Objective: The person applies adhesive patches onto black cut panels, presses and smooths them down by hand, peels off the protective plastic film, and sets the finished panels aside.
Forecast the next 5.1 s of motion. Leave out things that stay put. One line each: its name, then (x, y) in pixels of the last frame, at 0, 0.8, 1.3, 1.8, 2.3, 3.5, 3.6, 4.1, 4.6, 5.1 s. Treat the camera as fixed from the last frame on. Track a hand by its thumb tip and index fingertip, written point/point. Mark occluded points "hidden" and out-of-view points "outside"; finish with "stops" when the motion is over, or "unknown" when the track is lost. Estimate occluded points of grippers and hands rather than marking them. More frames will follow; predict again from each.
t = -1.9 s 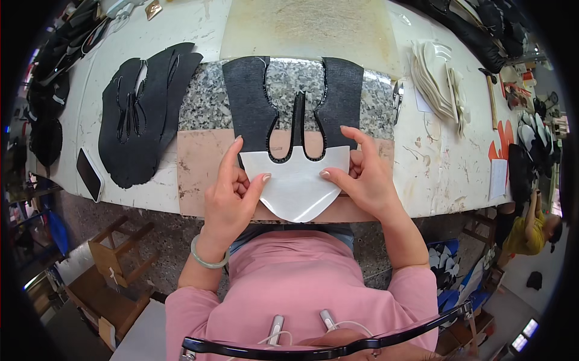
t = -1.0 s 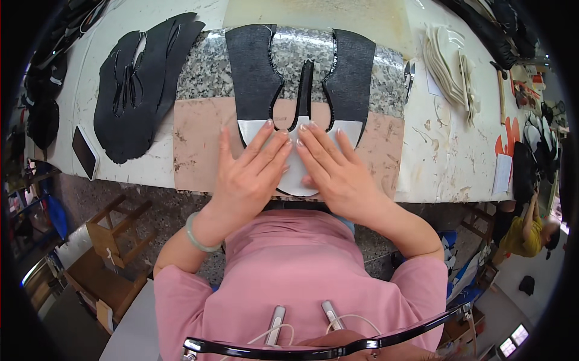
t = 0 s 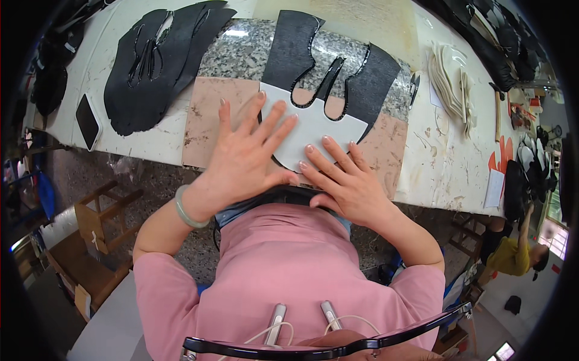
black cut shoe panel: (323, 92) (305, 127) (300, 133) (299, 133) (304, 119) (330, 128) (329, 132) (334, 136) (337, 133) (339, 133)
white adhesive toe patch: hidden hidden hidden hidden (304, 193) (290, 191) (297, 182) (323, 181) (338, 180) (337, 176)
white adhesive toe patch: (308, 134) (296, 176) (300, 179) (298, 179) (340, 161) (452, 156) stops
left hand: (295, 176)/(294, 119) (301, 220)/(305, 214) (300, 223)/(300, 222) (293, 221)/(291, 225) (282, 229)/(280, 234) (286, 207)/(287, 214) (287, 208)/(286, 218) (308, 225)/(310, 231) (328, 221)/(326, 218) (327, 218)/(324, 214)
right hand: (313, 206)/(304, 167) (312, 227)/(313, 199) (316, 224)/(307, 204) (306, 219)/(303, 204) (387, 164)/(379, 161) (286, 222)/(273, 161) (315, 226)/(303, 170) (340, 226)/(330, 213) (349, 219)/(346, 208) (349, 212)/(348, 204)

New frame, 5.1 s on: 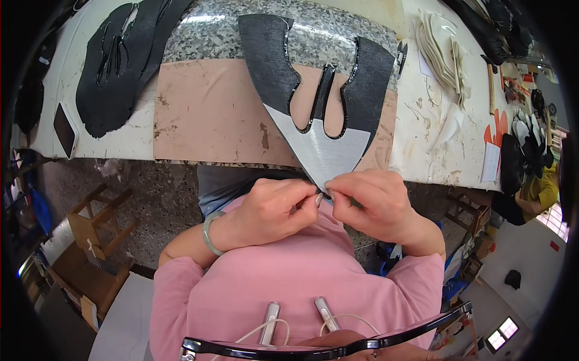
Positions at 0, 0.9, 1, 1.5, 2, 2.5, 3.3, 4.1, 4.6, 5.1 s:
black cut shoe panel: (319, 106) (308, 103) (308, 103) (309, 118) (295, 130) (277, 127) outside outside stops
white adhesive toe patch: (321, 155) (306, 149) (305, 148) (304, 165) (288, 177) (281, 178) hidden hidden hidden hidden
clear plastic film: hidden (306, 180) (303, 177) (307, 164) (284, 184) (504, 124) hidden hidden hidden hidden
left hand: (313, 202)/(310, 198) (297, 187)/(301, 193) (298, 189)/(303, 195) (284, 194)/(283, 201) (291, 196)/(296, 184) (275, 194)/(278, 171) (111, 124)/(156, 118) (140, 116)/(122, 80) (146, 112)/(132, 84) (141, 105)/(134, 88)
right hand: (338, 194)/(335, 186) (320, 189)/(320, 171) (312, 193)/(314, 172) (325, 156)/(336, 151) (317, 192)/(302, 182) (497, 135)/(510, 126) unknown

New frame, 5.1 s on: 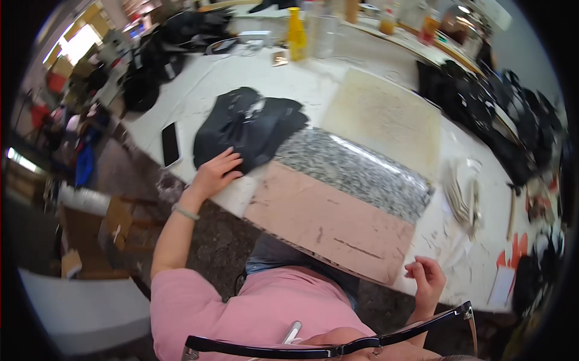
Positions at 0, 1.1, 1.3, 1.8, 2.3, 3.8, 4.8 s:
white adhesive toe patch: (459, 248) (460, 242) (403, 233) (351, 240) (354, 235) (354, 230) (340, 235)
black cut shoe panel: (231, 135) (370, 216) (370, 208) (370, 208) (370, 208) (368, 209) (362, 210)
left hand: (236, 176)/(236, 161) (348, 265)/(357, 250) (364, 257)/(373, 210) (321, 244)/(327, 239) (315, 237)/(322, 216) (320, 236)/(330, 229) (311, 301)/(320, 278)
right hand: (418, 263)/(416, 257) (463, 243)/(472, 240) (404, 253)/(418, 239) (358, 266)/(362, 244) (364, 252)/(376, 235) (333, 282)/(332, 259) (334, 255)/(355, 220)

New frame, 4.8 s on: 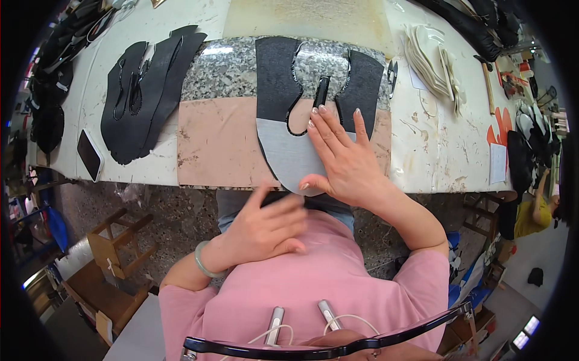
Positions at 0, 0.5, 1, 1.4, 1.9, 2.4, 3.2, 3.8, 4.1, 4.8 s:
white adhesive toe patch: (299, 158) (298, 173) (308, 162) (305, 168) (309, 167) (307, 173) (302, 178) (299, 197) (302, 192) (314, 201)
black cut shoe panel: (317, 113) (315, 111) (319, 120) (319, 127) (318, 126) (320, 129) (324, 134) (319, 156) (313, 154) (312, 157)
clear plastic film: hidden hidden hidden hidden hidden (315, 203) (304, 208) (305, 205) (300, 210) (309, 185)
left hand: (301, 245)/(300, 212) (300, 190)/(312, 201) (296, 199)/(303, 210) (300, 209)/(304, 212) (306, 208)/(307, 204) (303, 214)/(304, 209) (294, 221)/(291, 227) (301, 216)/(303, 218) (296, 214)/(293, 200) (289, 207)/(290, 214)
right hand: (305, 180)/(315, 127) (274, 170)/(264, 124) (350, 178)/(339, 162) (322, 211)/(315, 200) (326, 207)/(323, 197) (327, 203)/(326, 198) (317, 204)/(316, 197) (325, 198)/(322, 199) (315, 220)/(316, 209) (327, 172)/(322, 169)

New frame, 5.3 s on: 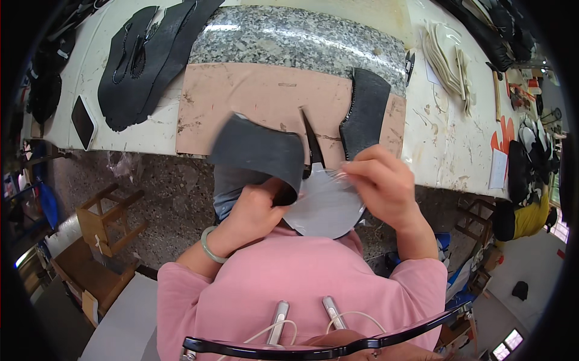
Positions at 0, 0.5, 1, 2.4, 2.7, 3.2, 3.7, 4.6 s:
white adhesive toe patch: (326, 203) (308, 191) (307, 185) hidden hidden hidden hidden hidden
black cut shoe panel: (315, 155) (299, 148) (307, 141) hidden outside stops
clear plastic film: (324, 185) (480, 156) (343, 134) hidden hidden hidden hidden hidden
black cut shoe panel: (131, 66) (131, 66) (131, 66) (131, 66) (131, 66) (131, 66) outside (308, 62)
white adhesive toe patch: hidden hidden hidden hidden hidden (468, 61) (463, 75) (414, 51)
left hand: (298, 196)/(288, 186) (282, 188)/(284, 181) (290, 191)/(291, 174) (125, 81)/(125, 71) (147, 116)/(133, 89) (154, 103)/(146, 89) (146, 30)/(149, 18) (324, 86)/(348, 81)
right hand: (353, 175)/(349, 169) (498, 167)/(501, 164) (365, 177)/(358, 165) unknown

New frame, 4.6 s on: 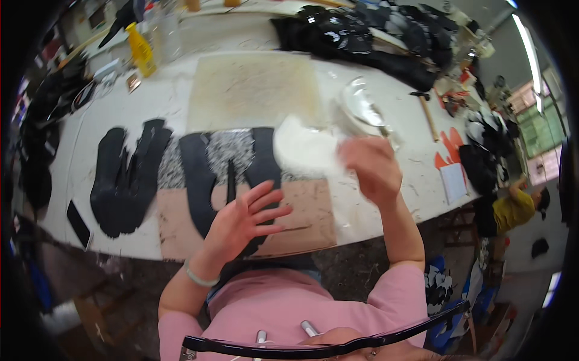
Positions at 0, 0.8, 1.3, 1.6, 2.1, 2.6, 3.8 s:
white adhesive toe patch: (308, 149) (296, 226) (285, 238) (283, 220) (280, 211) (283, 205) (278, 212)
translucent backing sheet: hidden hidden hidden (345, 243) (362, 199) stops
left hand: (248, 200)/(269, 187) (283, 238)/(287, 215) (254, 209)/(268, 209) (233, 197)/(247, 194) (256, 217)/(258, 201) (261, 218)/(226, 187) (253, 224)/(272, 215)
right hand: (352, 159)/(350, 154) (293, 205)/(296, 181) (295, 245)/(292, 238) (363, 244)/(365, 243) (294, 259)/(301, 212) (318, 204)/(325, 185) (272, 241)/(273, 231)

